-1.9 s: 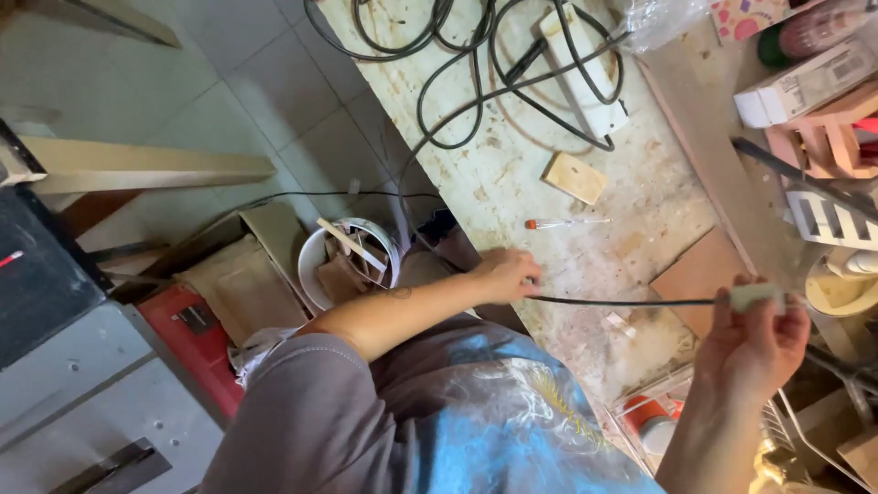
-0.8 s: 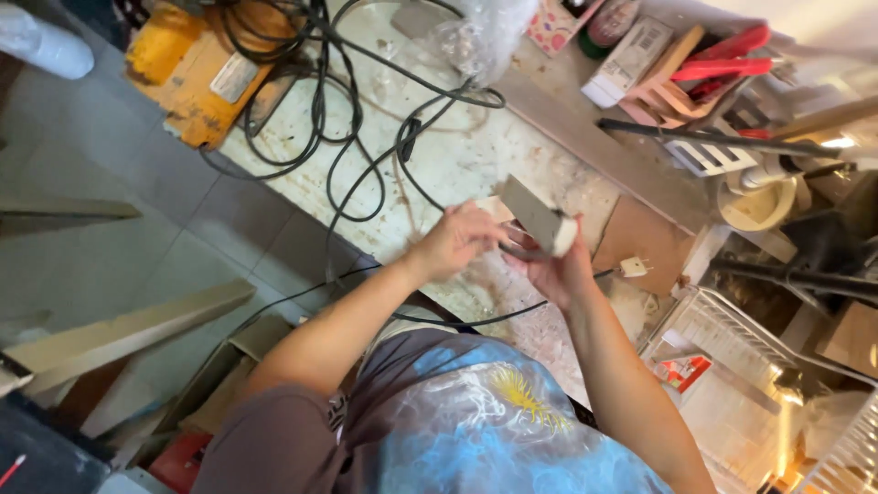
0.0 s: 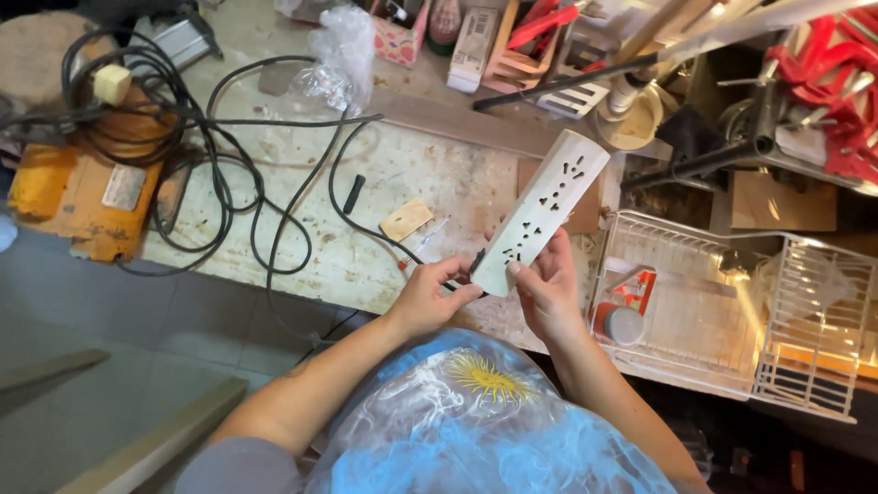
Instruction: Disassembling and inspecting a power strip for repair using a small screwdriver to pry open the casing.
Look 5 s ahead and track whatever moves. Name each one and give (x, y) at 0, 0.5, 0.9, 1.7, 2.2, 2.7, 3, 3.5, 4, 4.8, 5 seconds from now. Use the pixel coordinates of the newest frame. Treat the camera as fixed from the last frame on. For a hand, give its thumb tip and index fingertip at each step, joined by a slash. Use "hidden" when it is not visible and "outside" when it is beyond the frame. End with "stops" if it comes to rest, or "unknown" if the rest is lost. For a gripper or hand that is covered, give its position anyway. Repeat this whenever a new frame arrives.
white power strip: (540, 213) (548, 224) (541, 227) (530, 233) (528, 232) (528, 233) (524, 236) (526, 235) (526, 238) stops
left hand: (486, 290)/(484, 277) (494, 300)/(494, 290) (491, 305)/(490, 292) (488, 307)/(489, 295) (487, 310)/(482, 296) (486, 308)/(478, 297) (491, 317)/(474, 307) (493, 318)/(477, 309) stops
right hand: (507, 266)/(533, 224) (519, 281)/(543, 239) (515, 284)/(541, 242) (512, 287)/(535, 244) (508, 287)/(533, 241) (508, 289)/(534, 244) (504, 291)/(529, 247) (513, 289)/(531, 244) stops

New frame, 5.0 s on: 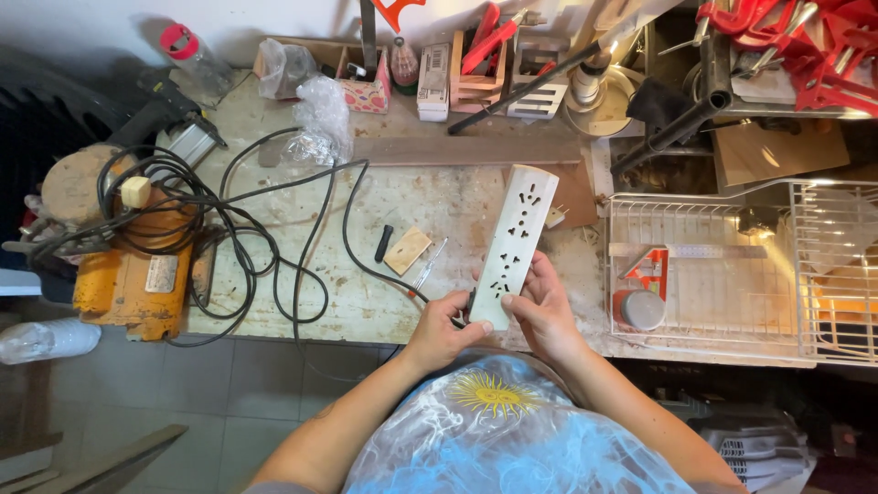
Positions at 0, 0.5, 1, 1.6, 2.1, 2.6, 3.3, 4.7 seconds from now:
white power strip: (514, 247) (517, 249) (520, 277) (571, 276) (557, 284) (554, 286) (563, 285) (582, 285)
clear screwdriver with orange cap: (429, 266) (429, 266) (429, 266) (432, 261) (459, 240) (535, 253) (621, 290) (628, 298)
left hand: (494, 329)/(474, 325) (494, 331)/(475, 326) (483, 343)/(472, 333) (429, 274)/(419, 270) (450, 249)/(448, 242) (523, 265)/(525, 250) (619, 302)/(606, 289) (626, 310)/(619, 306)
right hand: (496, 299)/(506, 248) (499, 299)/(509, 252) (528, 286)/(535, 259) (556, 281)/(564, 261) (542, 282)/(553, 264) (542, 281)/(548, 264) (547, 293)/(555, 266) (573, 289)/(559, 270)

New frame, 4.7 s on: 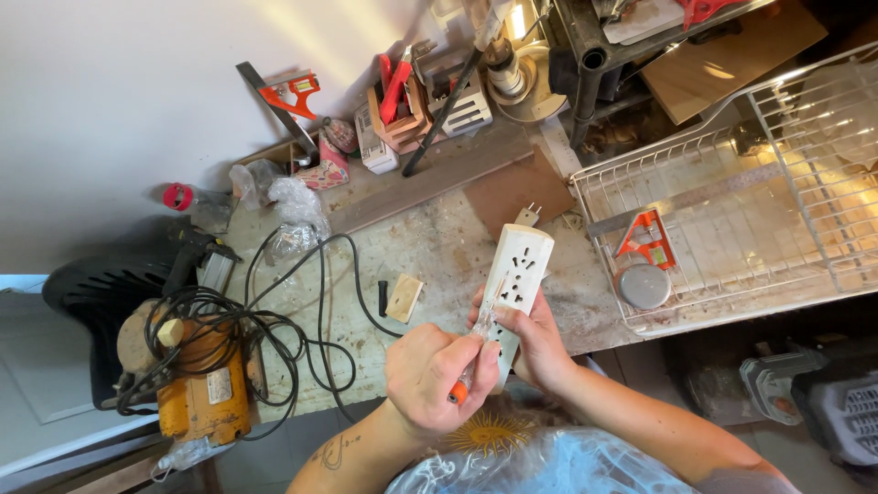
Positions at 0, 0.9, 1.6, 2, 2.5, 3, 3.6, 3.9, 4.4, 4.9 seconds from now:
white power strip: (510, 302) (513, 307) (511, 311) (511, 313) (513, 314) (514, 310) (528, 310) (529, 316) (524, 315) (523, 307)
clear screwdriver with orange cap: (480, 333) (495, 345) (490, 372) (494, 383) (491, 370) (510, 379) (510, 388) (491, 397) (495, 404) (492, 393)
left hand: (488, 344)/(481, 342) (491, 357)/(481, 349) (485, 384)/(475, 377) (488, 392)/(479, 388) (487, 368)/(477, 370) (509, 379)/(496, 383) (511, 382)/(498, 386) (491, 388)/(470, 394) (502, 393)/(484, 401) (502, 388)/(490, 393)
right hand: (497, 312)/(487, 293) (501, 310)/(496, 288) (528, 296)/(506, 282) (529, 296)/(505, 283) (530, 299)/(508, 287) (528, 299)/(511, 283) (542, 299)/(526, 281) (546, 304)/(507, 294) (539, 302)/(518, 286) (538, 295)/(523, 280)

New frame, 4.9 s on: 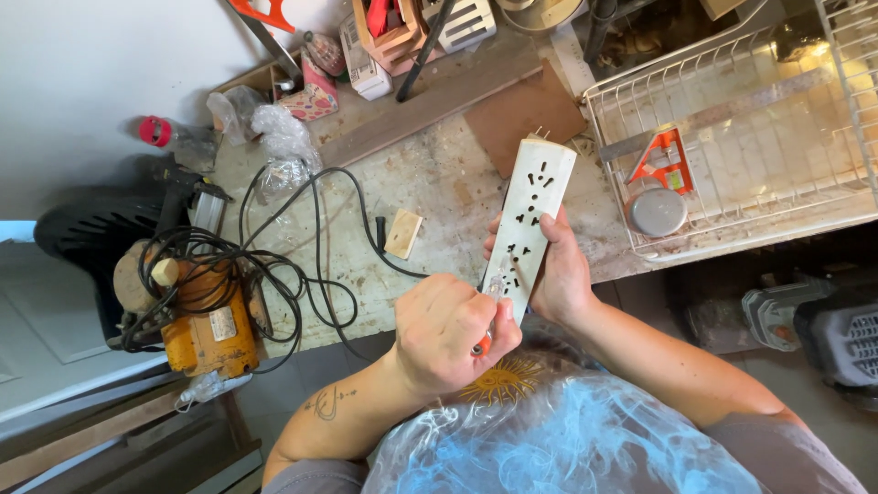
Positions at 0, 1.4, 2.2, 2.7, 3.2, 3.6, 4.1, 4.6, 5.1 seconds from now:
white power strip: (527, 233) (516, 216) (512, 215) (519, 220) (520, 224) (520, 224) (517, 238) (524, 228) (517, 226)
clear screwdriver with orange cap: (492, 306) (448, 239) (473, 235) (474, 229) (469, 227) (455, 227) (454, 295) (436, 313) (464, 323)
left hand: (503, 309)/(491, 314) (433, 226)/(431, 246) (481, 232)/(467, 243) (477, 220)/(464, 235) (464, 217)/(455, 245) (435, 206)/(433, 234) (450, 306)/(439, 311) (449, 349)/(431, 311) (486, 336)/(455, 327)
right hand: (544, 219)/(527, 204) (528, 197)/(514, 183) (543, 191)/(502, 186) (550, 197)/(523, 182) (552, 197)/(501, 207) (555, 194)/(495, 214) (550, 209)/(489, 224) (563, 191)/(499, 202) (558, 195)/(485, 217)

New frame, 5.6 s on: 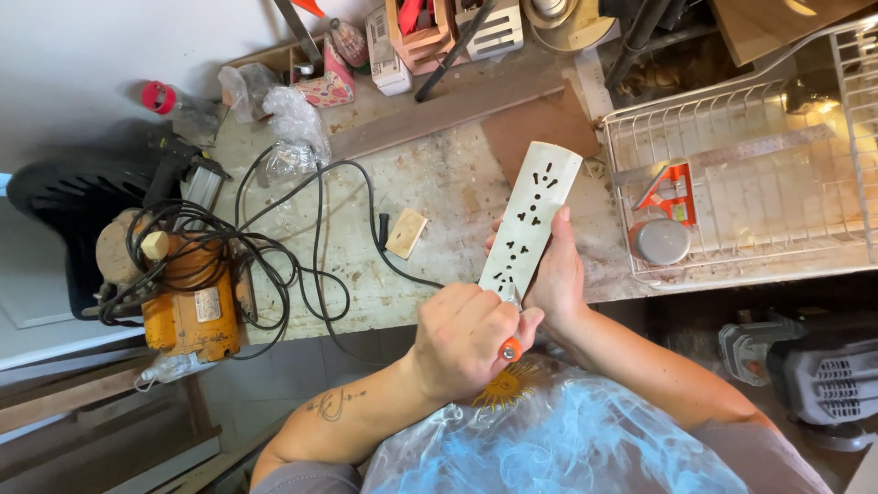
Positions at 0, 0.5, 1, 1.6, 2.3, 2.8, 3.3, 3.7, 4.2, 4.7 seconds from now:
white power strip: (530, 231) (539, 228) (537, 217) (498, 161) (451, 164) (459, 133) (497, 135) (512, 112) (455, 147) (461, 158)
clear screwdriver with orange cap: (509, 313) (474, 309) (483, 286) (343, 252) (337, 285) (353, 260) (405, 248) (411, 247) (403, 232) (397, 240)
left hand: (527, 313)/(510, 326) (486, 313)/(460, 319) (497, 301)/(479, 295) (343, 254)/(332, 254) (340, 280)/(336, 271) (358, 263)/(360, 259) (418, 262)/(422, 261) (429, 262)/(432, 259) (418, 250)/(422, 248) (409, 255)/(415, 251)
right hand: (567, 207)/(495, 227) (581, 201)/(510, 213) (579, 189)/(504, 210) (510, 130)/(485, 149) (467, 153)/(438, 171) (467, 169)/(465, 150) (510, 164)/(508, 155) (531, 145)/(517, 134) (482, 195)/(442, 181) (489, 192)/(445, 204)

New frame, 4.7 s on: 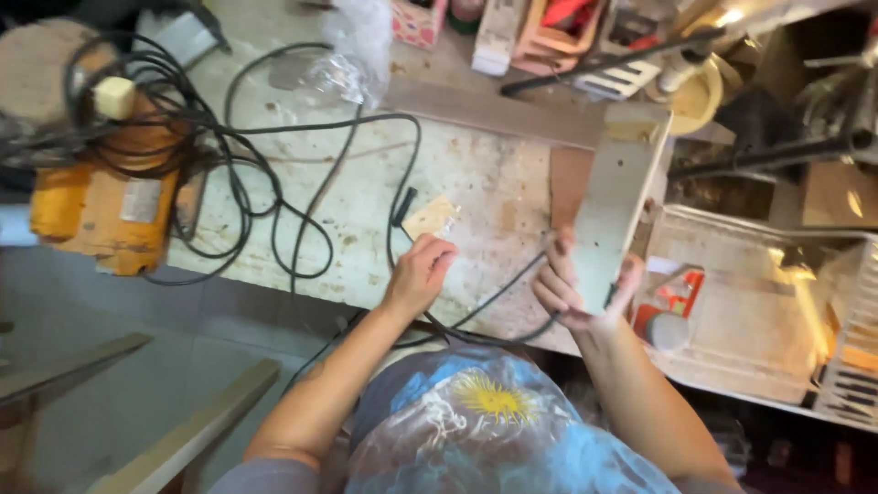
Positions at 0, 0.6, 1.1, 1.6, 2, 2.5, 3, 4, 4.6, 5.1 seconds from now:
white power strip: (620, 210) (622, 208) (625, 236) (615, 213) (617, 215) (608, 221) (616, 226) (618, 236) (619, 241) (613, 234)
clear screwdriver with orange cap: (443, 232) (461, 233) (456, 246) (500, 305) (539, 316) (539, 316) (520, 316) (535, 327) (534, 327) (558, 304)
left hand: (451, 254)/(457, 252) (449, 256)/(466, 236) (447, 264)/(458, 239) (488, 321)/(496, 301) (515, 325)/(540, 311) (497, 311)/(546, 300) (506, 313)/(495, 313) (534, 329)/(514, 328) (542, 340)/(517, 329) (572, 325)/(563, 312)
right hand: (638, 260)/(569, 243) (639, 263)/(585, 253) (650, 288)/(591, 280) (637, 261)/(586, 253) (643, 264)/(588, 257) (633, 275)/(578, 265) (631, 283)/(578, 265) (632, 290)/(578, 272) (633, 290)/(579, 272) (626, 278)/(577, 262)

